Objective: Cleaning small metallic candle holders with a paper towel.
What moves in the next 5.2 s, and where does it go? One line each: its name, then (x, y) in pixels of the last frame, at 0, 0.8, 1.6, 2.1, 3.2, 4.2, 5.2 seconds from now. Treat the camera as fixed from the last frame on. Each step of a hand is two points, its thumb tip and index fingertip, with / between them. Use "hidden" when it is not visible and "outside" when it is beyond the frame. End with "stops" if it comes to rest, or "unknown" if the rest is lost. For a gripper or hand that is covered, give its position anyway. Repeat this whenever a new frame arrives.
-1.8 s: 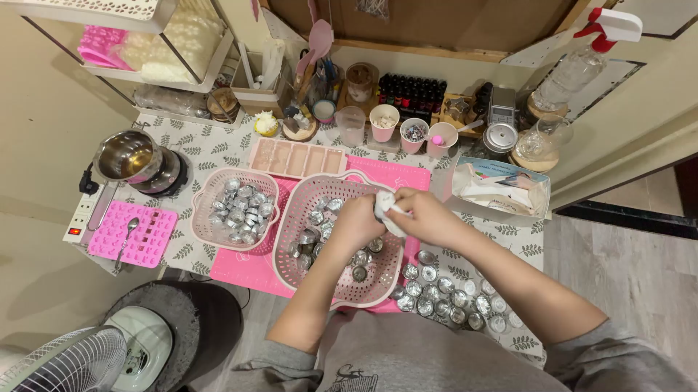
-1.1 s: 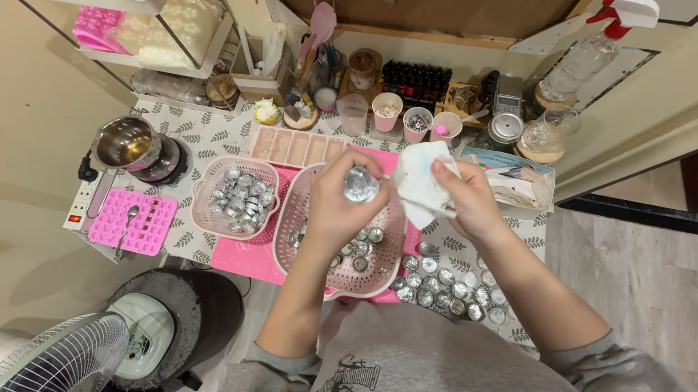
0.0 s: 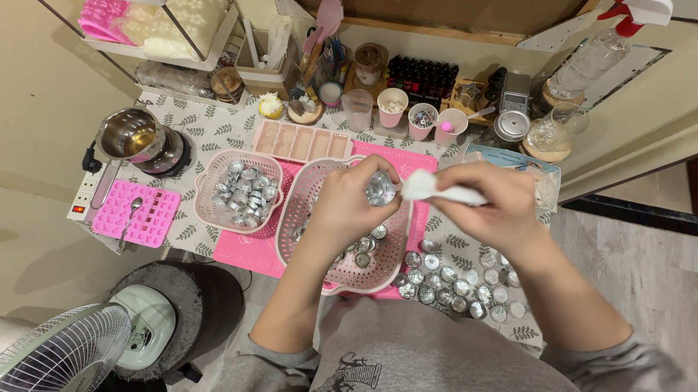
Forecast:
white paper towel: (434, 189) (393, 198) (406, 184) (448, 172) (447, 203) (425, 216) (468, 183)
small metal candle cup: (378, 188) (388, 195) (394, 179) (392, 175) (403, 201) (396, 210) (394, 203)
left hand: (399, 198)/(391, 178) (393, 193)/(387, 180) (398, 179)/(395, 162) (396, 196)/(403, 156) (416, 222)/(425, 186) (420, 225)/(414, 208) (425, 236)/(415, 207)
right hand: (431, 195)/(443, 178) (395, 201)/(395, 195) (410, 187)/(405, 188) (437, 182)/(429, 163) (429, 204)/(431, 187) (414, 225)/(401, 214) (455, 188)/(446, 171)

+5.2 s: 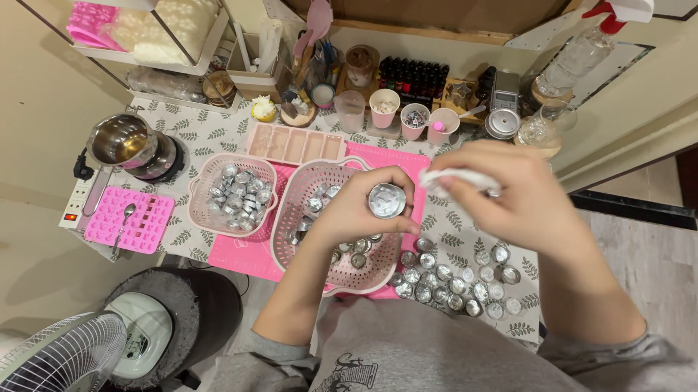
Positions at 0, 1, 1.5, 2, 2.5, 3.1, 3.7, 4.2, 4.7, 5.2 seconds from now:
white paper towel: (458, 179) (406, 183) (405, 185) (418, 173) (398, 175) (400, 158) (408, 155) (400, 142) (399, 145) (393, 151)
small metal candle cup: (386, 200) (390, 185) (383, 184) (375, 183) (380, 180) (402, 172) (401, 154) hidden hidden hidden
left hand: (417, 233)/(407, 204) (389, 188)/(386, 175) (388, 167)/(394, 168) (351, 162)/(380, 169) (370, 152)/(386, 150) (388, 168)/(379, 142) (394, 162)/(386, 149) (383, 163)/(380, 159) (387, 168)/(384, 162) (381, 175)/(381, 169)
right hand: (445, 184)/(436, 167) (399, 185)/(393, 183) (394, 183)/(386, 182) (428, 165)/(419, 170) (422, 177)/(396, 155) (407, 176)/(407, 160) (407, 161)/(410, 164) (403, 158)/(405, 145) (400, 164)/(401, 153) (398, 170)/(396, 158)

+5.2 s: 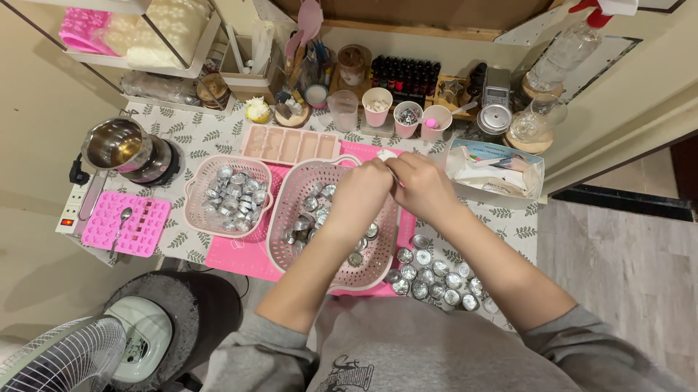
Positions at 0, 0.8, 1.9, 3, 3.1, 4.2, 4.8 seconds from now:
white paper towel: (386, 156) (403, 155) (396, 159) (414, 183) (414, 189) (449, 144) (526, 171)
small metal candle cup: hidden (396, 158) hidden (408, 167) (406, 174) (392, 185) (436, 193)
left hand: (375, 179)/(374, 173) (396, 170)/(393, 141) (385, 181)/(390, 178) (411, 187)/(409, 143) (414, 196)/(408, 150) (370, 176)/(399, 174) (426, 214)/(428, 175)
right hand: (391, 175)/(389, 163) (403, 160)/(400, 158) (395, 175)/(398, 165) (417, 164)/(414, 167) (415, 172)/(412, 174) (462, 146)/(465, 138) (541, 174)/(526, 152)

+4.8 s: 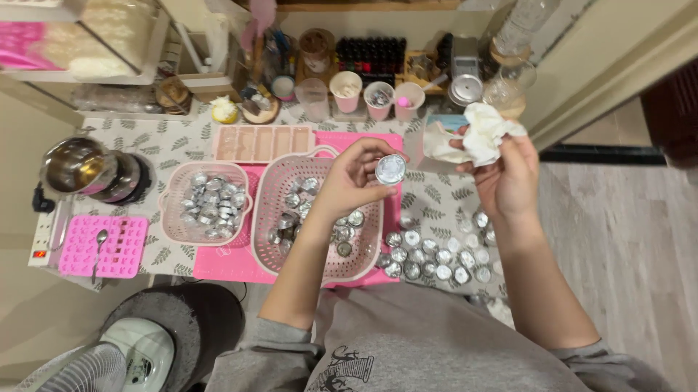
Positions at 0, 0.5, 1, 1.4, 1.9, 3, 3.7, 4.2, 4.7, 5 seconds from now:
white paper towel: (486, 134) (583, 198) (524, 197) (403, 195) (359, 190) (398, 186) (369, 180) (377, 165) (347, 173) (325, 176)
small metal candle cup: (390, 169) (449, 219) stops
small metal candle cup: (310, 184) (310, 184) (310, 184) (310, 184) hidden (354, 183) (335, 186) (339, 168) (333, 175) (333, 168)
left hand: (393, 191)/(391, 152) (442, 229)/(447, 215) (436, 225)/(445, 200) (390, 198)/(388, 184) (346, 189)/(349, 181) (349, 195)/(349, 182) (350, 194)/(343, 170) (339, 182)/(347, 157) (329, 167)/(345, 166) (325, 162)/(340, 165)
right hand: (501, 135)/(484, 115) (601, 204)/(586, 189) (541, 197)/(526, 184) (415, 193)/(405, 183) (363, 189)/(358, 186) (396, 187)/(393, 186) (365, 183)/(364, 178) (370, 170)/(374, 163) (353, 171)/(356, 157) (327, 194)/(329, 176)

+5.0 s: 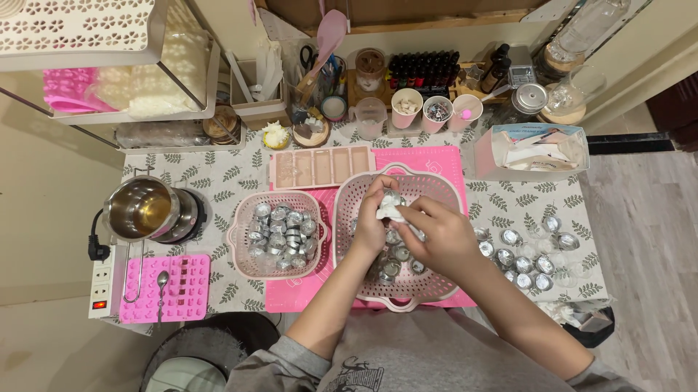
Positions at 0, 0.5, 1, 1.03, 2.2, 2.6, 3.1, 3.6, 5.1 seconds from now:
white paper towel: (392, 210) (401, 214) (412, 209) (412, 209) (415, 201) (393, 215) (401, 228) (392, 212) (415, 227)
left hand: (380, 192)/(394, 193) (389, 190)/(396, 192) (399, 185)/(401, 188) (399, 185)/(401, 188) (378, 183)/(391, 187) (379, 181)/(397, 197) (386, 188)/(398, 195) (381, 178)/(392, 187) (400, 215)/(400, 208)
right hand: (394, 229)/(397, 211) (405, 211)/(403, 231) (408, 210)/(400, 215) (408, 210)/(401, 215) (422, 207)/(411, 195) (396, 223)/(385, 200) (425, 231)/(393, 216) (422, 222)/(401, 198) (416, 226)/(418, 231)

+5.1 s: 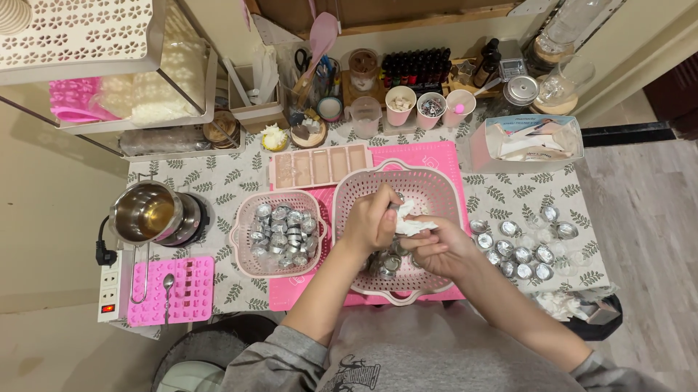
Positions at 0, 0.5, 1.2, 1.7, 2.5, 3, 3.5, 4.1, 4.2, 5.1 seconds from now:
white paper towel: (411, 221) (426, 214) (445, 170) (441, 182) (455, 177) (446, 182) (444, 190) (423, 192) (417, 189) (417, 182)
small metal candle cup: hidden (387, 211) (406, 197) (411, 200) (397, 202) (395, 199) (416, 204) (413, 215) (410, 212) (393, 195)
left hand: (395, 209)/(395, 202) (377, 203)/(389, 195) (390, 206)/(403, 176) (398, 214)/(402, 179) (395, 216)/(399, 188) (391, 210)/(393, 189) (407, 219)/(410, 184) (411, 231)/(413, 198) (414, 229)/(414, 197) (401, 213)/(394, 178)
right hand: (412, 221)/(414, 225) (435, 215)/(426, 220) (443, 193)/(436, 182) (442, 193)/(448, 183) (457, 181)/(453, 161) (453, 187)/(458, 172) (450, 192)/(442, 175) (422, 212)/(421, 191) (415, 211)/(415, 192) (424, 197)/(421, 181)

